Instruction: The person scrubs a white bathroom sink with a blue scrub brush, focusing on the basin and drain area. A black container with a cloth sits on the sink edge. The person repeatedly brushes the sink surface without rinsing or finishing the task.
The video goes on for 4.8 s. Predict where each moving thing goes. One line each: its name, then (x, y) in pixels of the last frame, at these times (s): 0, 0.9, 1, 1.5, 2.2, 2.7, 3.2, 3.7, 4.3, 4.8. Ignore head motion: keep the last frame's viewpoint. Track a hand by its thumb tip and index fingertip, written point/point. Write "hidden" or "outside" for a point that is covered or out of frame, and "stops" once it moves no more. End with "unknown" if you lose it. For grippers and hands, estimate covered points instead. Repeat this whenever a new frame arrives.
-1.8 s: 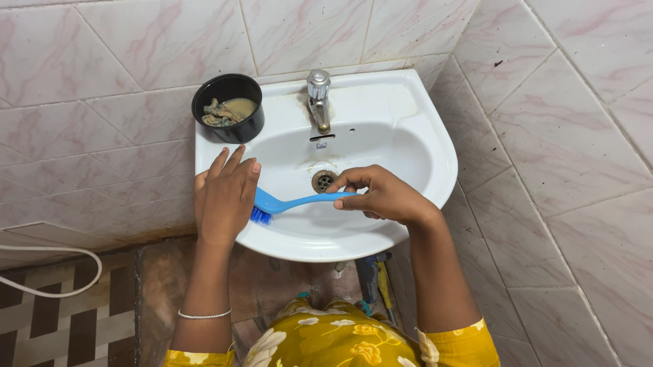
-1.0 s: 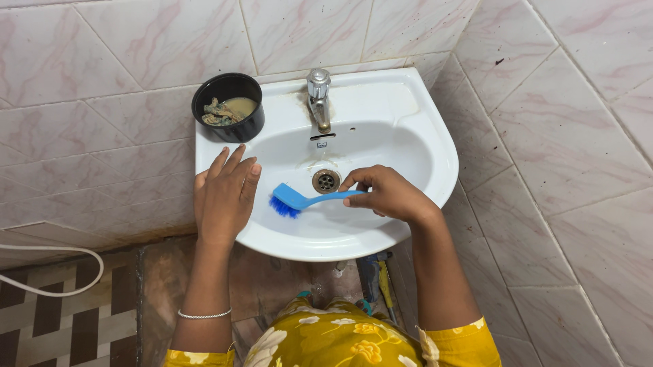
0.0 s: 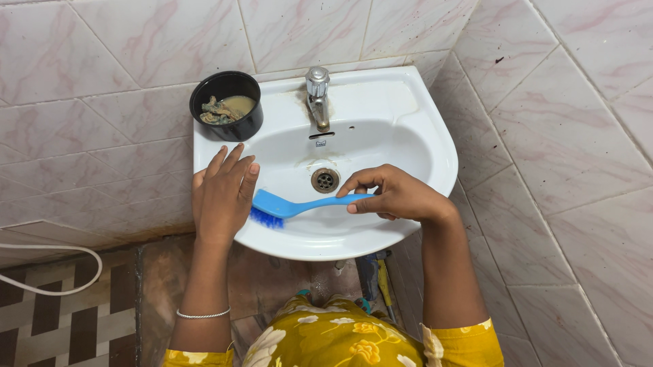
blue scrub brush: (309, 205) (312, 206) (310, 205) (310, 205) (313, 206) (318, 208) (315, 208) (314, 208) (310, 205) (306, 191)
right hand: (349, 211)/(340, 201) (349, 211)/(340, 203) (348, 213)/(339, 202) (346, 214)/(336, 204) (350, 216)/(338, 205) (352, 219)/(341, 207) (351, 219)/(339, 207) (350, 218)/(337, 206) (347, 214)/(336, 202) (328, 204)/(322, 192)

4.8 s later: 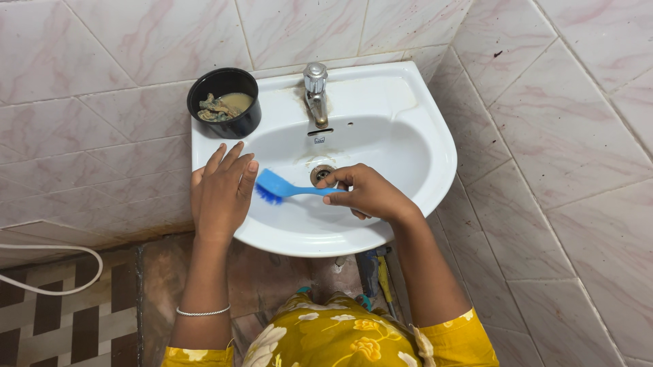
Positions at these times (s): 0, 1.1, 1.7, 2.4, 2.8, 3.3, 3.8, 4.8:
blue scrub brush: (303, 190) (293, 191) (316, 186) (291, 186) (295, 172) (295, 176) (310, 180) (331, 185)
right hand: (325, 202)/(319, 190) (321, 202)/(313, 192) (330, 196)/(327, 187) (319, 194)/(313, 184) (313, 185)/(310, 176) (313, 187)/(310, 178) (322, 192)/(320, 183) (338, 191)/(336, 182)

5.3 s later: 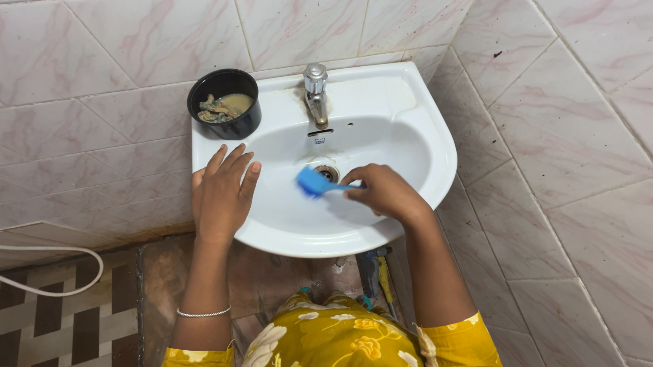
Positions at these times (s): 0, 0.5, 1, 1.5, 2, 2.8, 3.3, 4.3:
blue scrub brush: (336, 187) (309, 201) (303, 203) (317, 203) (351, 193) (342, 185) (339, 184) (347, 192)
right hand: (346, 196)/(345, 188) (340, 205)/(332, 197) (340, 207)/(329, 200) (345, 207)/(338, 199) (370, 204)/(363, 192) (347, 194)/(346, 182) (341, 193)/(341, 181) (358, 201)/(356, 192)

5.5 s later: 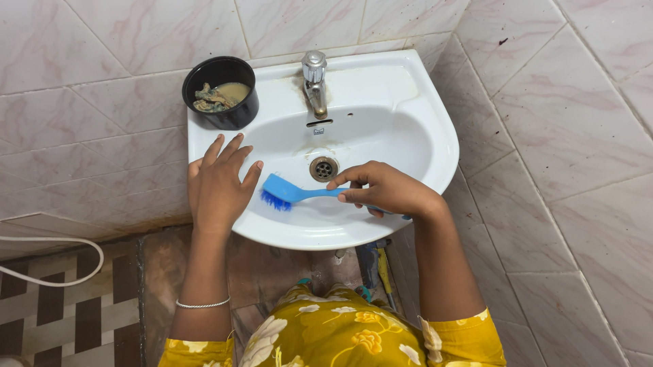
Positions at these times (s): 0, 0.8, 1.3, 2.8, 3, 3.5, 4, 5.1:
blue scrub brush: (313, 193) (300, 186) (351, 171) (377, 165) (321, 195) (392, 160) (371, 148) (369, 126)
right hand: (344, 201)/(334, 191) (325, 192)/(317, 185) (360, 179)/(358, 171) (381, 177)/(379, 167) (354, 201)/(346, 192) (402, 172)/(403, 162) (397, 159)/(395, 146) (388, 146)/(388, 134)

